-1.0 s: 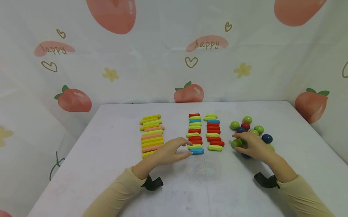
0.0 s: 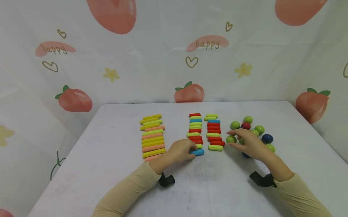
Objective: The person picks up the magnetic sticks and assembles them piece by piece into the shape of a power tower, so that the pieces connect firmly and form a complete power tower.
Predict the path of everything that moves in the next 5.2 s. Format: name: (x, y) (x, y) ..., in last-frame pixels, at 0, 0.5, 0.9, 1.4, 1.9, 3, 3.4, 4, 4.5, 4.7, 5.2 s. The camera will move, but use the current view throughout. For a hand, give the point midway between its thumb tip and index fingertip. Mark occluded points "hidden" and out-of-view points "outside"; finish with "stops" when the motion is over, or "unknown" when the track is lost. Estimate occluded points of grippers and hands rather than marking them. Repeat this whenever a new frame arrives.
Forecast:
short blue stick: (197, 153) (201, 152) (201, 154) (196, 163) (185, 158) (191, 167) (184, 160) (183, 161) (186, 163) (189, 164) (195, 169)
green ball: (231, 140) (214, 146) (210, 146) (199, 149) (184, 143) (184, 152) (175, 148) (175, 148) (177, 149) (180, 151) (183, 168)
short lime stick: (215, 148) (215, 148) (215, 148) (215, 148) (215, 148) (196, 149) (186, 142) (186, 142) (189, 144) (191, 146) (189, 155)
green ball: (242, 140) (242, 140) (242, 140) (242, 140) (242, 140) (242, 140) (242, 140) (243, 139) (218, 137) (204, 141) (195, 144)
left hand: (195, 155) (197, 155) (199, 156) (198, 151) (184, 146) (189, 152) (182, 148) (181, 148) (184, 150) (187, 152) (190, 159)
right hand: (228, 140) (213, 146) (208, 146) (206, 146) (217, 150) (200, 145) (206, 139) (241, 139) (218, 137) (205, 140) (194, 143)

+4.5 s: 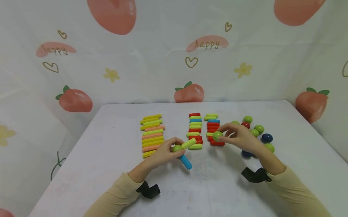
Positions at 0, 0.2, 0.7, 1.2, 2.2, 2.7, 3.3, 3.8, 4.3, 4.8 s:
short blue stick: (186, 162) (189, 164) (195, 168) (193, 169) (193, 164) (197, 164) (196, 166) (196, 167) stops
green ball: (177, 149) (181, 150) (183, 167) (181, 167) (181, 167) (186, 171) (186, 174) stops
short lime stick: (189, 143) (191, 146) (189, 155) (185, 155) (182, 154) (183, 158) (182, 161) stops
green ball: (217, 136) (204, 140) (195, 144) (189, 144) (183, 140) (180, 144) (177, 147) stops
dark blue ball: (247, 153) (247, 153) (247, 153) (247, 153) (247, 153) (247, 153) (247, 153) (246, 152) (219, 145) (204, 147)
left hand: (184, 149) (187, 151) (190, 158) (187, 153) (182, 146) (184, 145) (181, 148) (182, 148) (183, 148) (185, 150)
right hand: (218, 136) (205, 140) (194, 143) (194, 141) (197, 147) (195, 144) (236, 145) (242, 152) (217, 145) (203, 146)

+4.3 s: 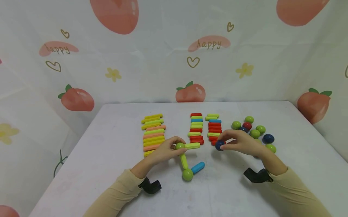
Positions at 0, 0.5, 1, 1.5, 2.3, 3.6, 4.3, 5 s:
short blue stick: (198, 168) (198, 169) (198, 170) (197, 171) (193, 164) (191, 168) (194, 167) (195, 167)
green ball: (188, 175) (187, 176) (186, 173) (186, 171) (184, 165) (178, 165) (181, 164) (183, 164)
short lime stick: (184, 162) (184, 162) (185, 162) hidden hidden (186, 156) (189, 155) (190, 155)
green ball: (180, 148) (180, 148) (183, 149) (184, 149) (184, 146) (192, 147) (196, 147) (197, 146)
short lime stick: (192, 146) (193, 147) (194, 149) (195, 152) (194, 153) (197, 157) (201, 157) (202, 157)
dark blue ball: (220, 145) (205, 147) (206, 150) (206, 156) (204, 159) (204, 169) (206, 170) (208, 170)
left hand: (184, 148) (186, 149) (186, 153) (190, 176) (189, 169) (177, 168) (180, 166) (181, 166)
right hand: (218, 145) (204, 146) (205, 150) (205, 155) (202, 159) (199, 144) (202, 140) (198, 144)

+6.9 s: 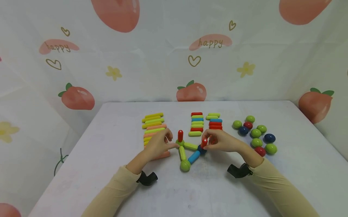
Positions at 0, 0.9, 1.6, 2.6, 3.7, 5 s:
short blue stick: (194, 157) (195, 158) (197, 153) (200, 146) (201, 146) (203, 147)
green ball: (185, 166) (186, 167) (193, 164) (203, 159) (203, 160) (206, 160)
short lime stick: (182, 153) (182, 155) (185, 154) (191, 153) (191, 153) (195, 154)
dark blue ball: (202, 149) (201, 149) (201, 143) (199, 137) (199, 137) (202, 137)
short red stick: (204, 142) (203, 143) (202, 137) (201, 131) (201, 131) (204, 132)
short lime stick: (195, 134) (195, 134) (204, 126) (204, 152) (204, 153) (208, 154)
dark blue ball: (244, 130) (244, 130) (244, 130) (244, 130) (243, 131) (206, 125)
left hand: (175, 146) (177, 146) (177, 147) (180, 149) (181, 149) (184, 150)
right hand: (202, 146) (197, 134) (205, 127) (203, 155) (241, 128) (207, 124)

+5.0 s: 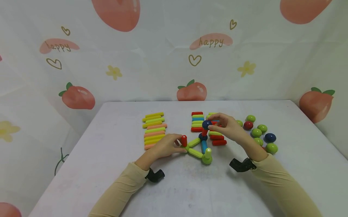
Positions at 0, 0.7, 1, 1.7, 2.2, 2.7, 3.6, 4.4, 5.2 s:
green ball: (207, 160) (207, 159) (207, 159) (207, 159) (207, 159) (207, 159) (207, 159) (211, 158) (215, 158)
short lime stick: (195, 153) (195, 153) (195, 153) (195, 153) (195, 153) (195, 153) (195, 153) (199, 154) (203, 155)
green ball: (185, 148) (185, 148) (185, 148) (185, 148) (185, 148) (185, 148) (185, 148) (188, 150) (190, 154)
short red stick: (184, 141) (184, 141) (184, 141) (184, 141) (184, 141) (184, 141) (184, 141) (187, 143) (191, 145)
short lime stick: (208, 153) (208, 154) (208, 154) (208, 154) (208, 154) (208, 154) (208, 154) (214, 153) (217, 154)
green ball: (239, 124) (239, 124) (239, 124) (224, 124) (210, 147) (211, 146) (211, 146) (217, 146) (220, 147)
red ball: (260, 151) (260, 151) (260, 151) (260, 151) (260, 151) (260, 151) (259, 150) (226, 130) (200, 135)
right hand: (208, 124) (243, 115) (239, 121) (225, 123) (212, 146) (223, 137) (260, 150) (229, 130) (201, 136)

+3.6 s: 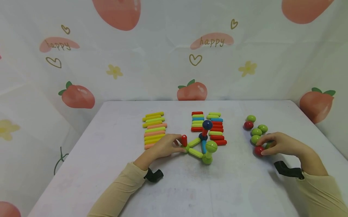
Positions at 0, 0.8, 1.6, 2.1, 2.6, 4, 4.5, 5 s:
green ball: (207, 159) (212, 158) (216, 158) stops
short lime stick: (196, 153) (200, 154) (203, 155) stops
green ball: (185, 148) (189, 150) (191, 154) stops
short red stick: (184, 141) (188, 143) (192, 145) stops
short lime stick: (209, 154) (214, 153) (217, 154) stops
green ball: (212, 146) (217, 146) (221, 147) stops
red ball: (259, 151) (227, 130) (200, 135) (196, 139) stops
long pink stick: hidden hidden hidden hidden hidden (167, 148) (176, 124) (200, 135)
left hand: (185, 149) (188, 151) (191, 151) (192, 151) (191, 151) (175, 145) (167, 119) (192, 128)
right hand: (260, 151) (229, 131) (202, 136) (198, 140) (207, 144) (217, 148) stops

